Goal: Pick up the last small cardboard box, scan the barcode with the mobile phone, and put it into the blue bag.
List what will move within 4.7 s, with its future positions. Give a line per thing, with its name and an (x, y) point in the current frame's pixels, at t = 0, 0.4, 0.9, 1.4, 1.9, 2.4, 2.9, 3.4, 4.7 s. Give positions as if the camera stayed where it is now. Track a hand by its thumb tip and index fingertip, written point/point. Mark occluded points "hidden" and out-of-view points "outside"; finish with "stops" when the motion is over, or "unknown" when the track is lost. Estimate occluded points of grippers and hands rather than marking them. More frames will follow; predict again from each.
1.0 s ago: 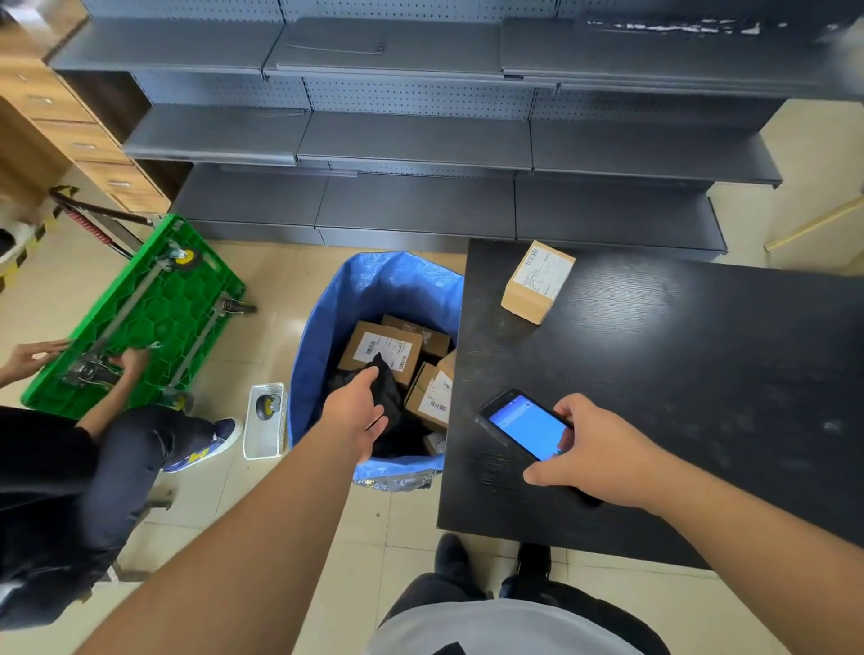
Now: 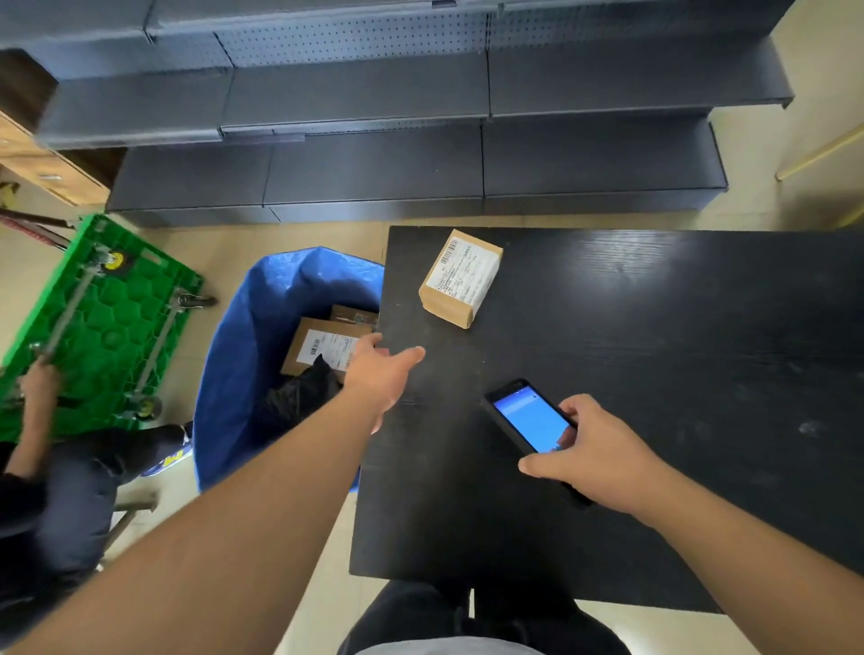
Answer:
small cardboard box with white label: (460, 278) (462, 277) (467, 279) (436, 339) (355, 393) (323, 417) (318, 418) (300, 421) (249, 462)
black mobile phone with blue screen: (535, 423) (555, 384) (575, 385) (536, 407) (441, 464) (393, 496) (380, 495) (362, 496) (349, 498)
left hand: (422, 345)/(380, 335) (469, 313)/(417, 277) (475, 315)/(432, 272) (434, 366)/(391, 326) (336, 422)/(317, 369) (300, 446)/(282, 389) (294, 439)/(276, 387) (280, 438)/(259, 387) (238, 444)/(214, 404)
right hand: (517, 464)/(556, 416) (540, 414)/(573, 382) (560, 410)/(591, 382) (521, 447)/(556, 403) (423, 522)/(470, 456) (373, 559)/(425, 491) (361, 560)/(414, 489) (343, 561)/(397, 489) (328, 563)/(383, 487)

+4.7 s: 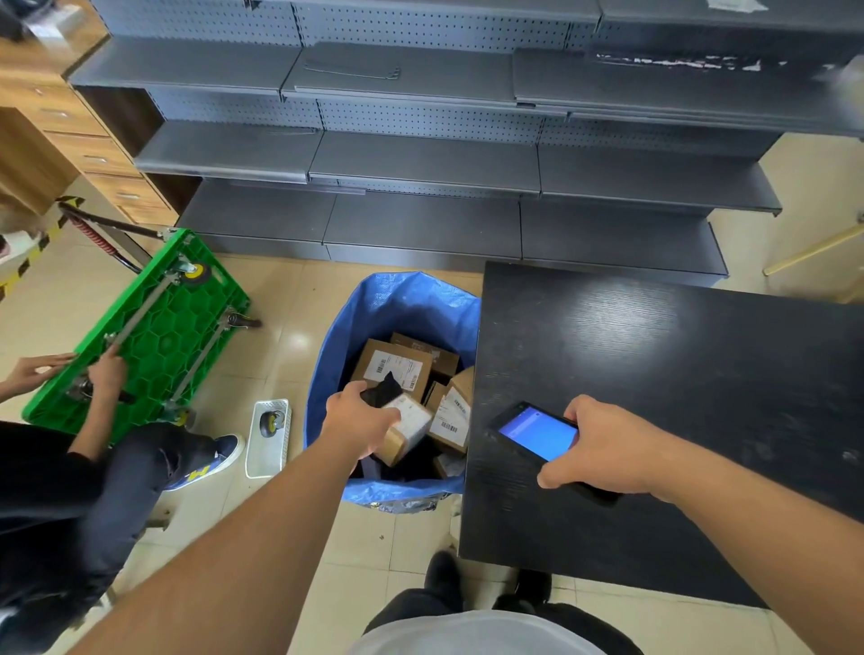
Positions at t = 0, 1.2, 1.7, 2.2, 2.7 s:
small cardboard box with white label: (401, 428) (517, 499) hidden hidden hidden
black mobile phone with blue screen: (543, 436) (828, 528) outside outside outside
left hand: (393, 411)/(362, 380) (629, 481)/(597, 441) (806, 532)/(762, 484) (844, 496)/(802, 459) (863, 543)/(812, 505)
right hand: (537, 482)/(565, 433) (818, 570)/outside outside outside outside

